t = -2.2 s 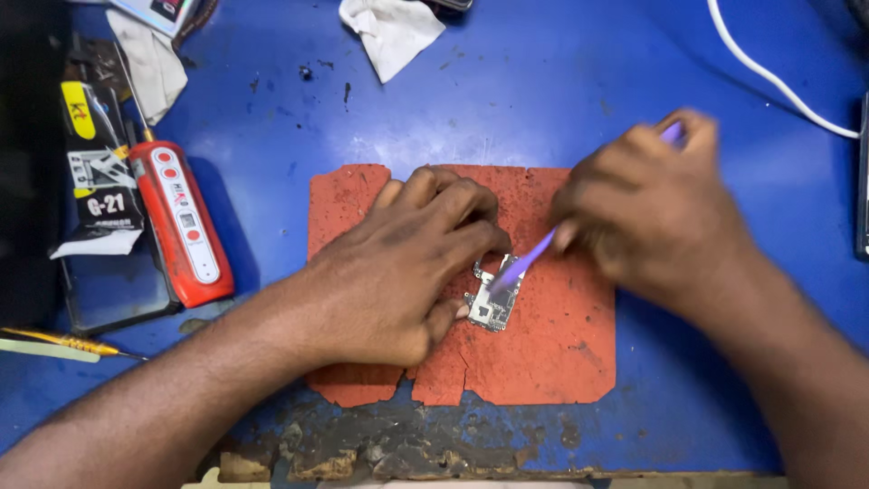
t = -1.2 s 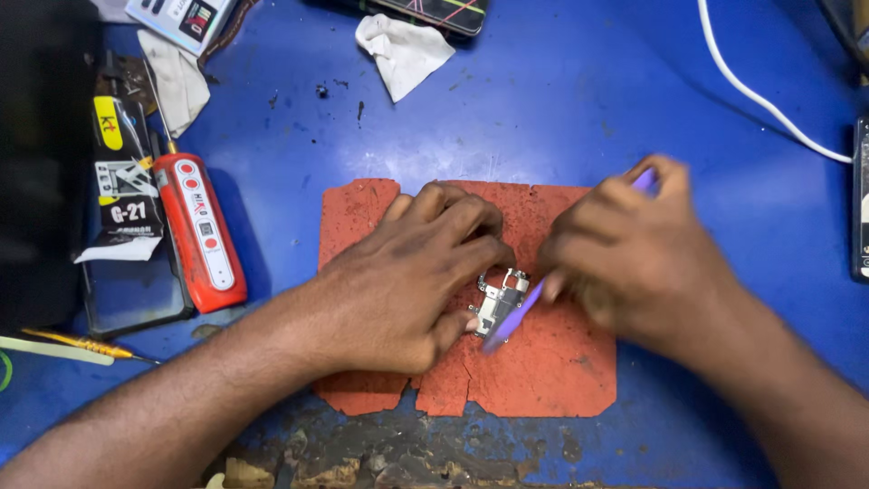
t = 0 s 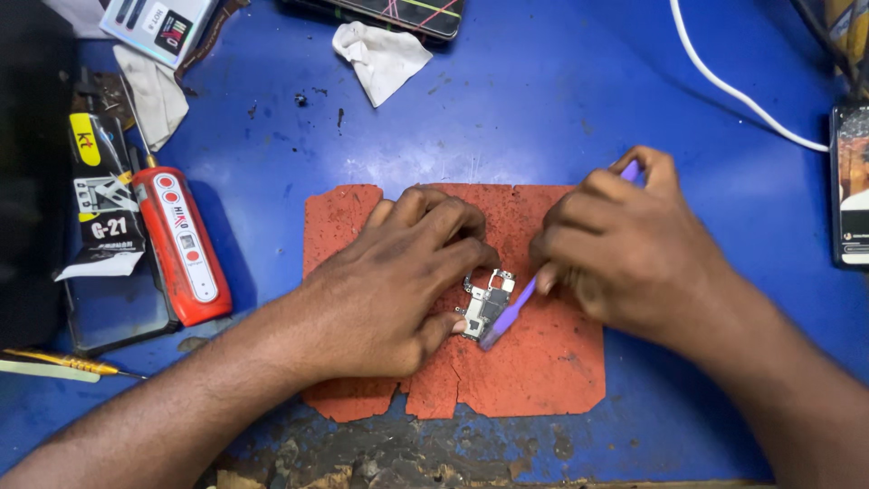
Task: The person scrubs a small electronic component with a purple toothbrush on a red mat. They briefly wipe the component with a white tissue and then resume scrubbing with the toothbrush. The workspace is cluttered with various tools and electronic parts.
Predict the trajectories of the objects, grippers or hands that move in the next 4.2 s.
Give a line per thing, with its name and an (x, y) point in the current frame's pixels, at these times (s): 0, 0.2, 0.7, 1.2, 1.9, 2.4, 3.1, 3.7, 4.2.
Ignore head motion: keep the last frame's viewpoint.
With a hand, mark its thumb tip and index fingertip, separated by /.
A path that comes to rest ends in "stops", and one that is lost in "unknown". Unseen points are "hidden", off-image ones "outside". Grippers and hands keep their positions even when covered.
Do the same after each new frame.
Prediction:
purple toothbrush: (530, 288) (538, 278) (551, 252) (537, 258) (505, 288) (527, 259) (517, 293) (531, 284) (520, 280)
left hand: (441, 321)/(487, 258) (441, 324)/(487, 261) (445, 320)/(489, 261) (444, 318)/(490, 263) (440, 296)/(483, 261) (439, 299)/(485, 264) (451, 311)/(488, 261) stops
right hand: (582, 260)/(558, 250) (572, 256)/(563, 246) (552, 248)/(555, 237) (545, 247)/(552, 235) (519, 261)/(527, 247) (546, 249)/(542, 238) (564, 262)/(543, 254) (562, 260)/(551, 257) (554, 247)/(547, 241)

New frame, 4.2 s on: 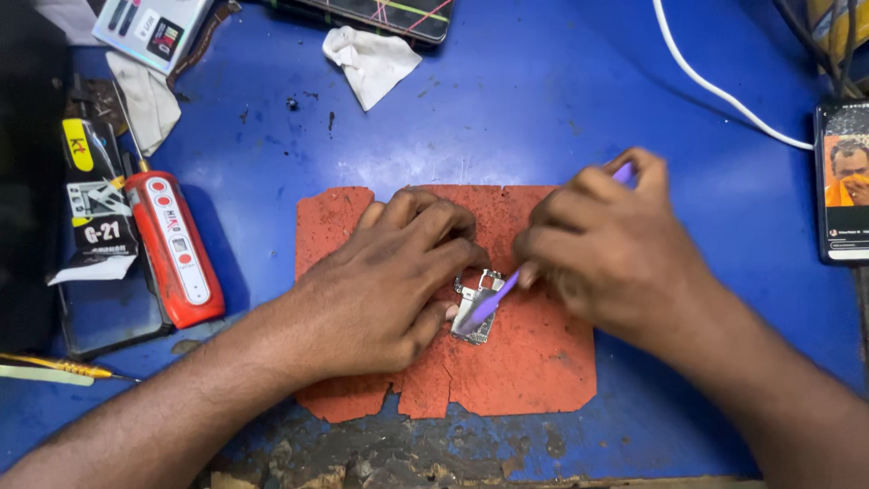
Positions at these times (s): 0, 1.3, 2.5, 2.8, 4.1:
purple toothbrush: (512, 281) (525, 258) (565, 228) (613, 181) (500, 268)
small phone circuit board: (477, 306) (475, 309) (486, 307) (487, 282) (459, 307)
left hand: (441, 311)/(480, 263) (442, 312)/(481, 266) (454, 336)/(480, 275) (477, 288)/(480, 266) (432, 341)/(480, 271)
right hand: (545, 248)/(537, 243) (533, 246)/(540, 238) (559, 244)/(573, 205) (613, 188)/(632, 166) (517, 267)/(534, 249)

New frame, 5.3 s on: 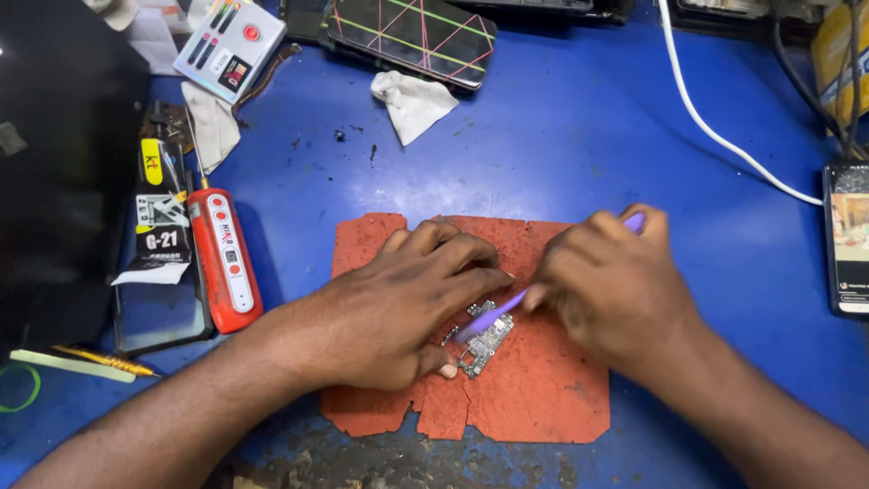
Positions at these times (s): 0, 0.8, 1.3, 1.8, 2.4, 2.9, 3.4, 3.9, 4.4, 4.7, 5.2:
purple toothbrush: (516, 300) (546, 278) (529, 299) (527, 304) (536, 304) (551, 290) (553, 289) (521, 300) (545, 275) (548, 274) (556, 267)
left hand: (445, 357)/(505, 279) (446, 370)/(499, 294) (446, 367)/(499, 297) (446, 369)/(498, 300) (463, 386)/(494, 296) (475, 378)/(499, 291) (453, 359)/(502, 295) (456, 357)/(508, 289) (449, 351)/(504, 287) (453, 355)/(503, 291) (457, 358)/(507, 288)
right hand: (530, 283)/(554, 271) (544, 283)/(562, 272) (549, 290)/(564, 277) (554, 291)/(560, 282) (553, 297)/(562, 283) (565, 291)/(584, 276) (556, 286)/(573, 274) (553, 277)/(561, 274) (567, 266)/(565, 270) (571, 266)/(572, 262) (569, 269)/(570, 263)

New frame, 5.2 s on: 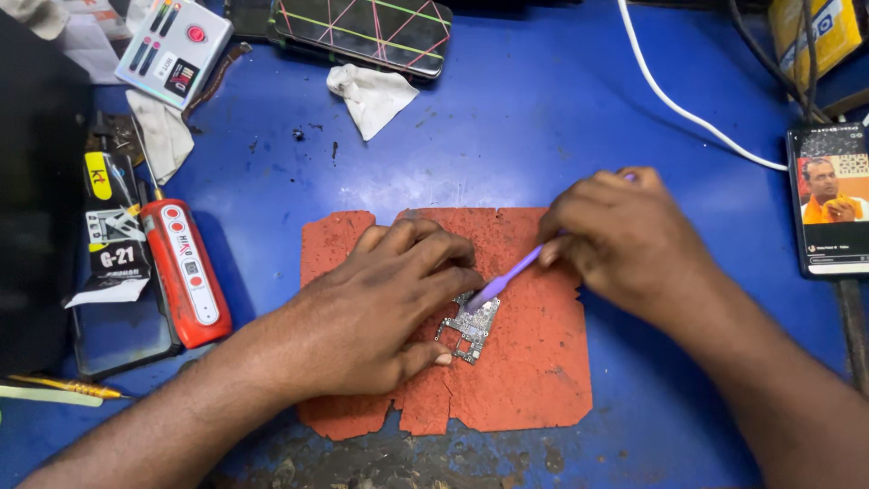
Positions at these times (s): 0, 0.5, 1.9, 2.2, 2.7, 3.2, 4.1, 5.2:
purple toothbrush: (531, 257) (504, 284) (535, 253) (530, 255) (520, 268) (511, 285) (523, 286) (533, 251)

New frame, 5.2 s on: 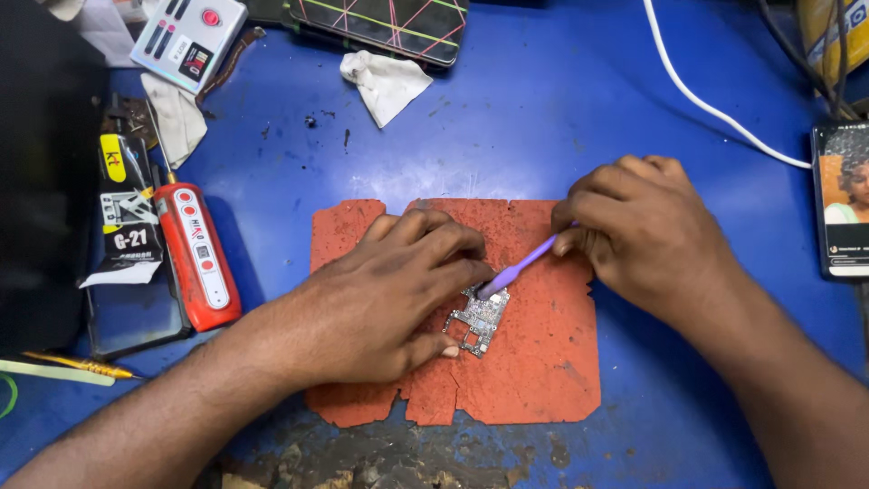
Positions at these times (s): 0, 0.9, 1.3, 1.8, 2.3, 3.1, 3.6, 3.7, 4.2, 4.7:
purple toothbrush: (543, 247) (550, 244) (526, 264) (547, 242) (525, 263) (524, 264) (550, 245) (524, 271) (555, 244) (532, 264)
small phone circuit board: (478, 319) (477, 317) (478, 318) (479, 318) (482, 315) (479, 317) (478, 318) (479, 319) (474, 308) (479, 295)
left hand: (436, 342)/(486, 275) (440, 347)/(486, 275) (446, 354)/(490, 275) (440, 352)/(489, 268) (441, 353)/(493, 262) (449, 364)/(498, 252) (441, 349)/(488, 276) (436, 345)/(487, 276) (457, 365)/(468, 272) (469, 357)/(458, 261)
right hand: (550, 252)/(546, 242) (567, 249)/(556, 242) (567, 253)/(543, 249) (562, 241)/(563, 245) (565, 243)/(560, 252) (567, 242)/(565, 249) (566, 248)/(565, 251) (556, 252)/(564, 252) (575, 242)/(578, 244) (563, 255)/(566, 251)

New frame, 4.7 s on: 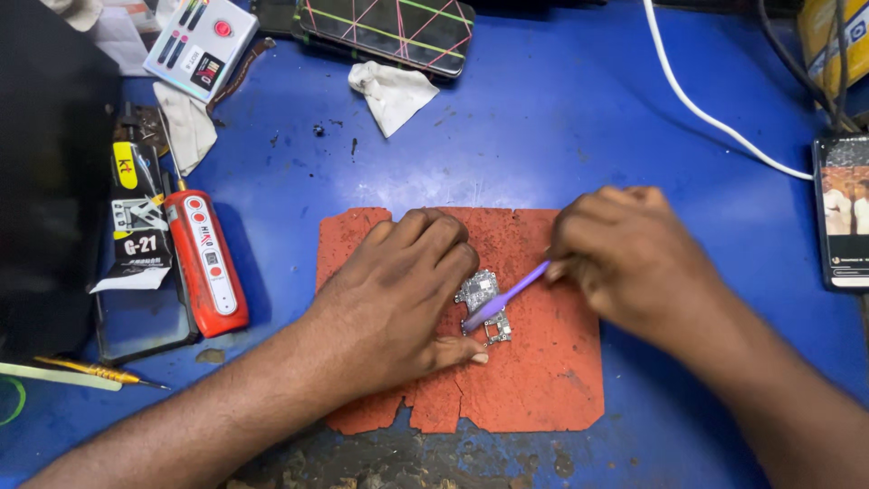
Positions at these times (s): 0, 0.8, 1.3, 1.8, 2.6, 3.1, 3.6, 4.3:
purple toothbrush: (536, 273) (542, 259) (556, 253) (525, 277) (558, 248) (533, 271) (544, 262) (522, 288)
left hand: (474, 366)/(464, 270) (468, 371)/(465, 271) (469, 368)/(467, 269) (466, 365)/(466, 268) (466, 367)/(466, 269) (463, 364)/(476, 268) (446, 352)/(485, 274) (430, 345)/(487, 270)
right hand: (568, 264)/(571, 261) (567, 251)/(574, 255) (564, 251)/(573, 250) (567, 256)/(575, 257) (570, 244)/(572, 246) (566, 259)/(570, 261) (575, 254)/(572, 259) (570, 261)/(565, 267)

